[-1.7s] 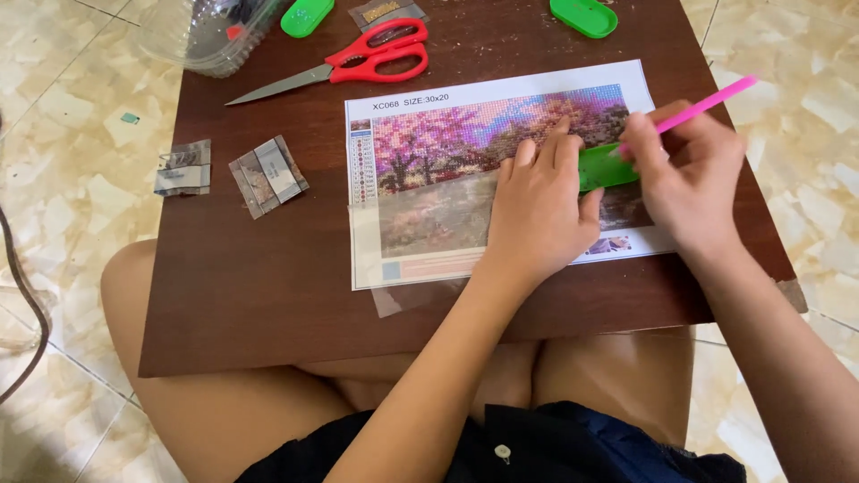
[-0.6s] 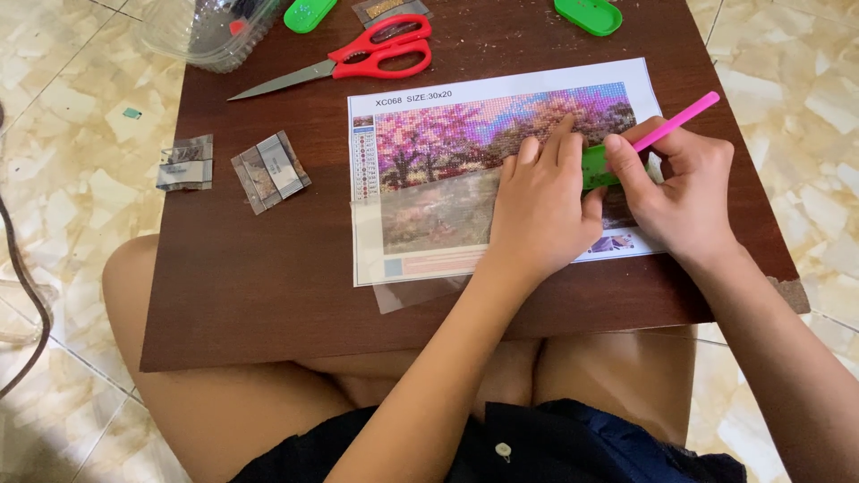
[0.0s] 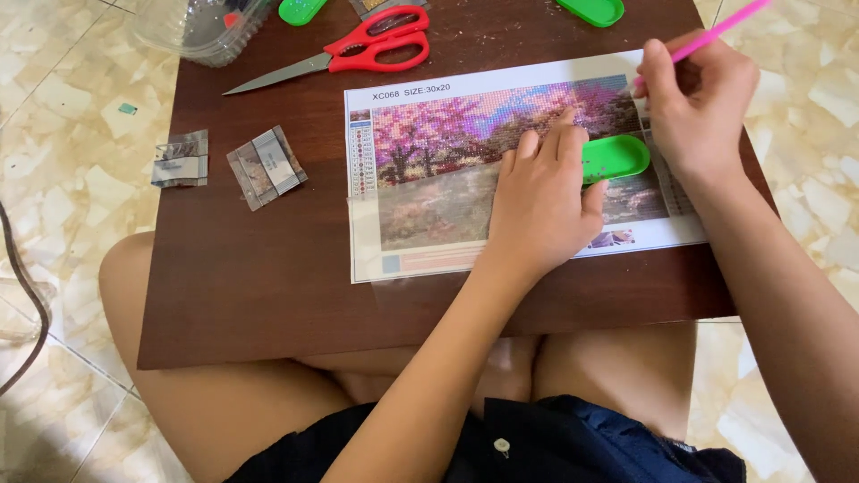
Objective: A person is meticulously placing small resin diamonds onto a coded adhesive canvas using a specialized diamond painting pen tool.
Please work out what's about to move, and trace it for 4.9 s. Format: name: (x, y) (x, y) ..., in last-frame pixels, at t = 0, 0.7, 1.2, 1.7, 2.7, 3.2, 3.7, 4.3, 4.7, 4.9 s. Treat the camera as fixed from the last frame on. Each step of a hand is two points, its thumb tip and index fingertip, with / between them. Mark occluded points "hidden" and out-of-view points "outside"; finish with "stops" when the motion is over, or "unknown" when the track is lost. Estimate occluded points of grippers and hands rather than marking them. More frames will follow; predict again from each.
pink diamond painting pen: (698, 44) (681, 43) (719, 49) (679, 126) (685, 52) (679, 54) (710, 107) (663, 129) (722, 87) (722, 50)
right hand: (653, 42)/(645, 69) (638, 45)/(634, 83) (676, 41)/(653, 79) (631, 127)/(631, 154) (637, 46)/(633, 88) (632, 56)/(632, 87) (662, 97)/(645, 134) (609, 131)/(608, 147) (670, 79)/(648, 117) (678, 40)/(656, 80)

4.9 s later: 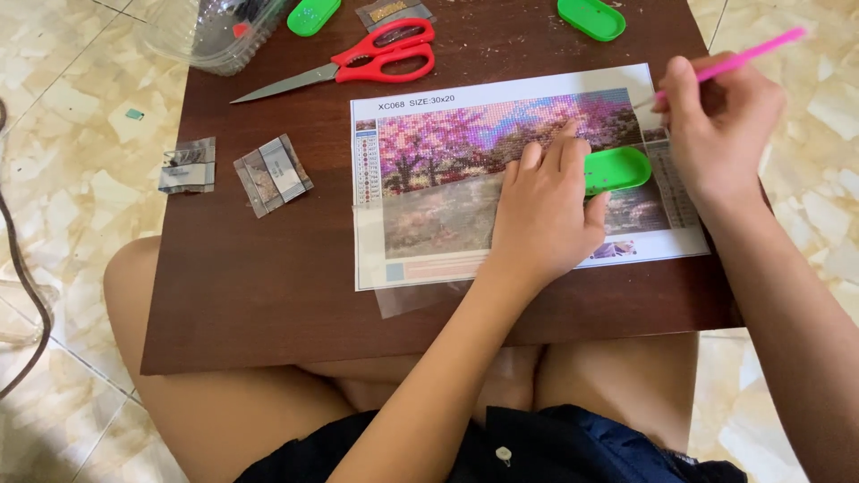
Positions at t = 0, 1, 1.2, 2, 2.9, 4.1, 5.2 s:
pink diamond painting pen: (721, 67) (730, 79) (683, 129) (687, 123) (690, 58) (716, 78) (729, 76)
right hand: (678, 57)/(656, 94) (685, 66)/(658, 112) (631, 127)/(625, 160) (631, 121)/(624, 149) (649, 57)/(643, 92) (671, 71)/(657, 106) (681, 66)/(662, 100)

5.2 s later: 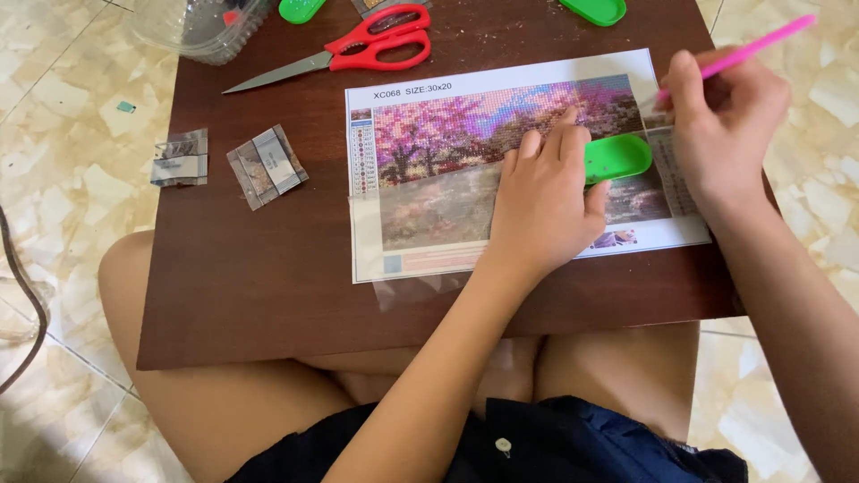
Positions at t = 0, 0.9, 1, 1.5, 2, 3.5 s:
pink diamond painting pen: (730, 60) (733, 35) (740, 48) (657, 117) (670, 111) (715, 72)
right hand: (682, 51)/(662, 87) (691, 25)/(671, 59) (692, 43)/(663, 86) (604, 123)/(605, 141) (615, 113)/(611, 134) (666, 68)/(647, 109)

